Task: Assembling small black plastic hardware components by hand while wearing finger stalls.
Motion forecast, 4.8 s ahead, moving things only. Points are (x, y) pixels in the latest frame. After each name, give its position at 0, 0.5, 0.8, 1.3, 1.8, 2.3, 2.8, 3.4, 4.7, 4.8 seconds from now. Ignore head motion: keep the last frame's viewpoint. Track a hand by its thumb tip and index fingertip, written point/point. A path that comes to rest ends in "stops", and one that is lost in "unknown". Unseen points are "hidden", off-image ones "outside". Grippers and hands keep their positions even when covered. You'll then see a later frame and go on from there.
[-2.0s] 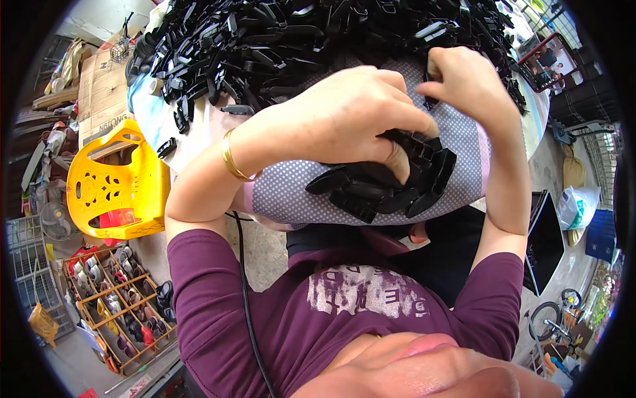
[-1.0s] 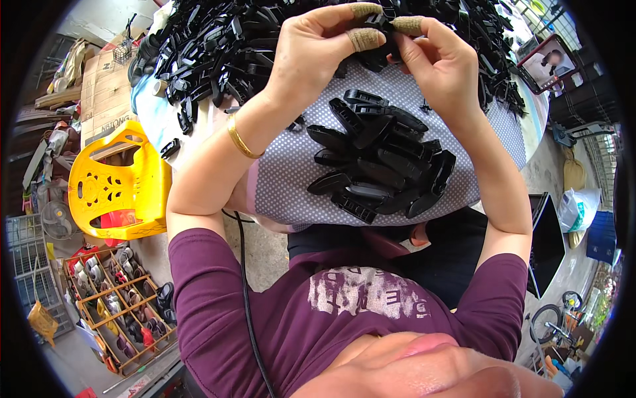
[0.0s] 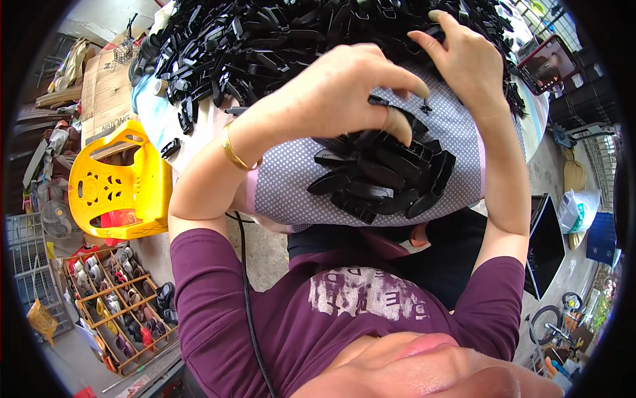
black plastic clip body: hidden hidden (384, 13) (390, 18) (392, 30) hidden hidden hidden hidden hidden
black plastic clip lever: hidden hidden (411, 18) (404, 28) (398, 36) hidden hidden hidden hidden hidden
black plastic clip: hidden hidden hidden hidden hidden (399, 72) (402, 31) (401, 16) (407, 28) (402, 31)
left hand: (401, 112)/(416, 86) outside (373, 9)/outside (378, 18)/(381, 1) (382, 17)/(400, 6) (350, 1)/outside outside (391, 21)/outside (394, 15)/outside (390, 14)/outside
right hand: (413, 36)/(428, 15) (429, 29)/(436, 9) (415, 33)/(417, 14) (399, 41)/(407, 16) (388, 53)/(393, 34) (399, 78)/(396, 60) (398, 44)/(399, 30) (397, 34)/(399, 10) (389, 45)/(390, 26) (391, 49)/(384, 33)

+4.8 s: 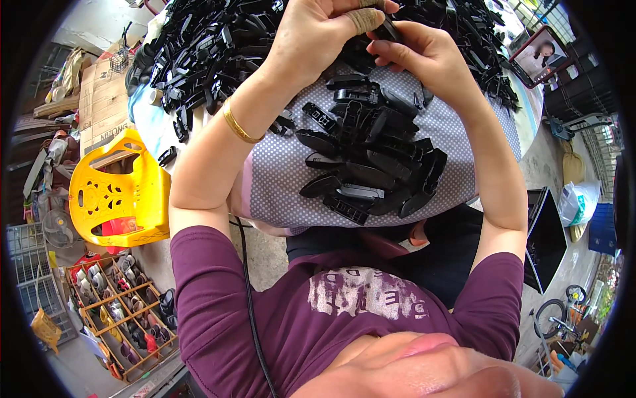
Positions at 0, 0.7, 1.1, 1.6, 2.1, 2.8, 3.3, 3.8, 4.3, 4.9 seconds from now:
black plastic clip: (388, 30) (392, 17) (407, 20) (397, 19) (411, 31) hidden hidden hidden hidden hidden
black plastic clip body: hidden hidden hidden hidden hidden hidden hidden (336, 3) (363, 25) (367, 24)
black plastic clip lever: hidden hidden hidden hidden hidden hidden (386, 37) (391, 19) (382, 25) (379, 33)
left hand: (374, 15)/outside (397, 37)/outside (403, 48)/(400, 22) (389, 26)/(399, 4) (394, 22)/(408, 12) (397, 182)/(426, 142) (290, 8)/(270, 0) (328, 8)/outside (367, 49)/(365, 9) (365, 32)/(367, 15)
right hand: (377, 49)/(370, 33) (380, 45)/(368, 32) (409, 35)/(393, 2) (377, 51)/(376, 24) (376, 49)/(383, 29) (371, 80)/(367, 66) (385, 52)/(378, 29) (378, 36)/(371, 13) (379, 38)/(372, 15) (375, 46)/(378, 25)

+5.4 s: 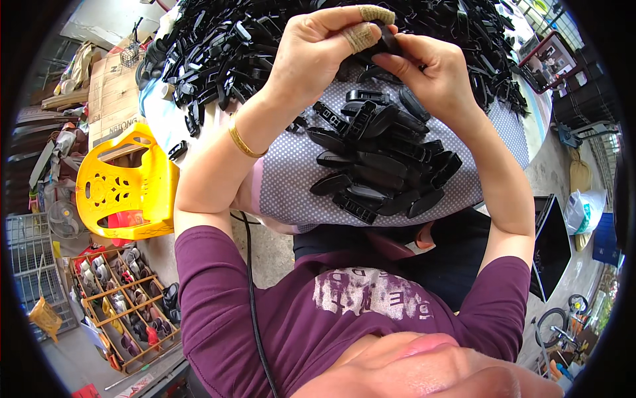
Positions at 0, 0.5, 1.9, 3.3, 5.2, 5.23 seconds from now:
black plastic clip: hidden hidden hidden (401, 65) (389, 30) (388, 29)
left hand: (372, 40)/(390, 21) (398, 135)/(416, 110) (374, 40)/(381, 16) (329, 4)/outside (375, 27)/outside (376, 27)/outside
right hand: (379, 62)/(383, 45) (376, 85)/(371, 73) (397, 46)/(399, 14) (400, 69)/(394, 53) (383, 50)/(379, 31) (382, 54)/(375, 36)

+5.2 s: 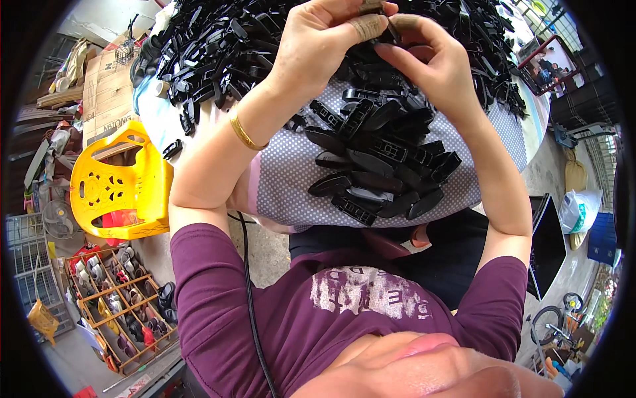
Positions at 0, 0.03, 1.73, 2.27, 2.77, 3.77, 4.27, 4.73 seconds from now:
bunch of assembled black clips: (385, 179) (385, 179) (385, 179) (385, 179) (385, 179) (401, 210) hidden hidden
small bunch of assembled black clips: (370, 117) (370, 117) (370, 117) (370, 117) (370, 117) (370, 117) (370, 117) (404, 165)
black plastic clip: hidden hidden (389, 44) (385, 25) (389, 36) hidden hidden hidden
left hand: (376, 25)/outside (377, 26)/outside (396, 58)/(403, 36) (383, 39)/(384, 16) (377, 29)/(386, 15) (378, 246)/(409, 201) (406, 274)/(437, 278) (389, 180)/(388, 108)
right hand: (383, 49)/(379, 29) (382, 53)/(375, 34) (405, 50)/(401, 38) (393, 49)/(389, 22) (382, 53)/(385, 33) (406, 216)/(394, 154) (464, 262)/(466, 195) (404, 191)/(412, 124)

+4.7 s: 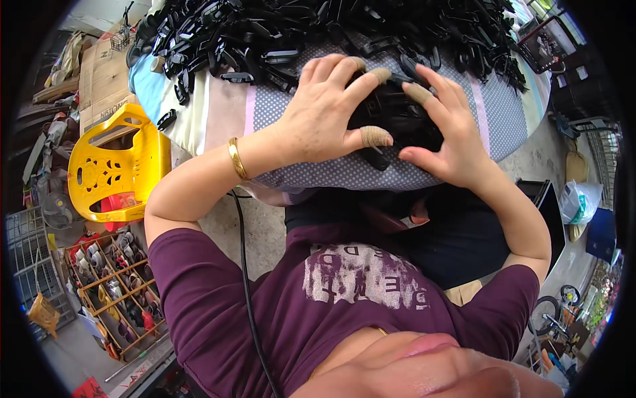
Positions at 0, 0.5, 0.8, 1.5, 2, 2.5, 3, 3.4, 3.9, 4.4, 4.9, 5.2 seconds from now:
large heap of black plastic parts: (328, 25) (328, 25) (328, 25) (328, 25) outside (349, 2) (337, 1) (332, 14) stops
small bunch of assembled black clips: (397, 117) (397, 140) (432, 163) hidden hidden hidden hidden hidden hidden hidden hidden hidden
black plastic clip lever: hidden hidden hidden hidden hidden hidden hidden hidden (432, 87) (427, 63) (416, 58) (414, 62)
left hand: (385, 140)/(382, 69) (409, 141)/(400, 78) (431, 179)/(440, 112) (233, 75)/(200, 49) (245, 13)/(216, 0) outside outside (363, 27)/(338, 11) (347, 26)/(345, 10) (411, 70)/(415, 47) (396, 67)/(403, 39) (403, 68)/(410, 37)
right hand: (401, 152)/(407, 85) (396, 168)/(398, 93) (420, 194)/(423, 136) (395, 157)/(387, 126) (276, 41)/(254, 27) outside (402, 21)/outside (424, 85)/(413, 66) (442, 105)/(427, 68) (424, 76)/(425, 52) (415, 74)/(415, 52) (413, 77)/(419, 57)

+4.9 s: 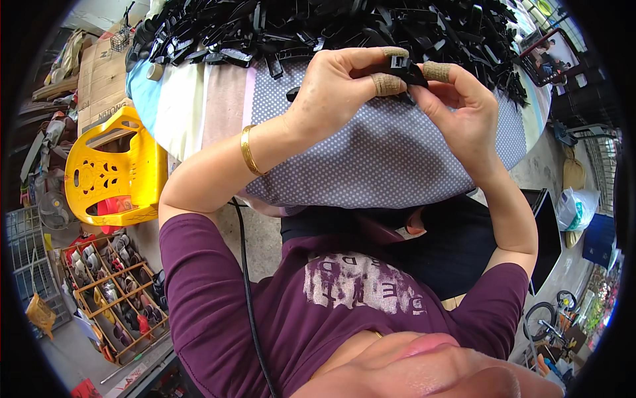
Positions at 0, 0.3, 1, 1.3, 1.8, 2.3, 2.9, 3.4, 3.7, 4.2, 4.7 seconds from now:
black plastic clip body: (400, 68) (404, 72) (395, 93) (396, 151) stops
black plastic clip lever: (417, 76) (415, 80) (401, 97) hidden hidden hidden hidden hidden hidden hidden hidden
black plastic clip body: hidden hidden hidden hidden hidden (342, 20) (347, 15) (355, 21) (358, 26) (375, 123) (398, 123)
black plastic clip lever: hidden hidden hidden hidden (360, 31) (372, 1) (368, 18) (365, 27) (366, 31) hidden hidden
left hand: (396, 85)/(404, 55) (403, 87)/(412, 53) (397, 94)/(412, 75) (398, 159)/(403, 123) (327, 61)/(335, 46) (334, 21)/(343, 6) (337, 18)/(345, 0) (342, 18)/(352, 2) (345, 24)/(357, 5) (379, 106)/(371, 82) (352, 48)/(340, 35)
right hand: (415, 92)/(417, 69) (414, 95)/(421, 75) (401, 109)/(393, 97) (394, 82)/(384, 59) (368, 35)/(365, 23) outside (375, 15)/(357, 15) (349, 44)/(352, 31) (352, 51)/(351, 35) (396, 64)/(405, 51) (383, 18)/(382, 1)

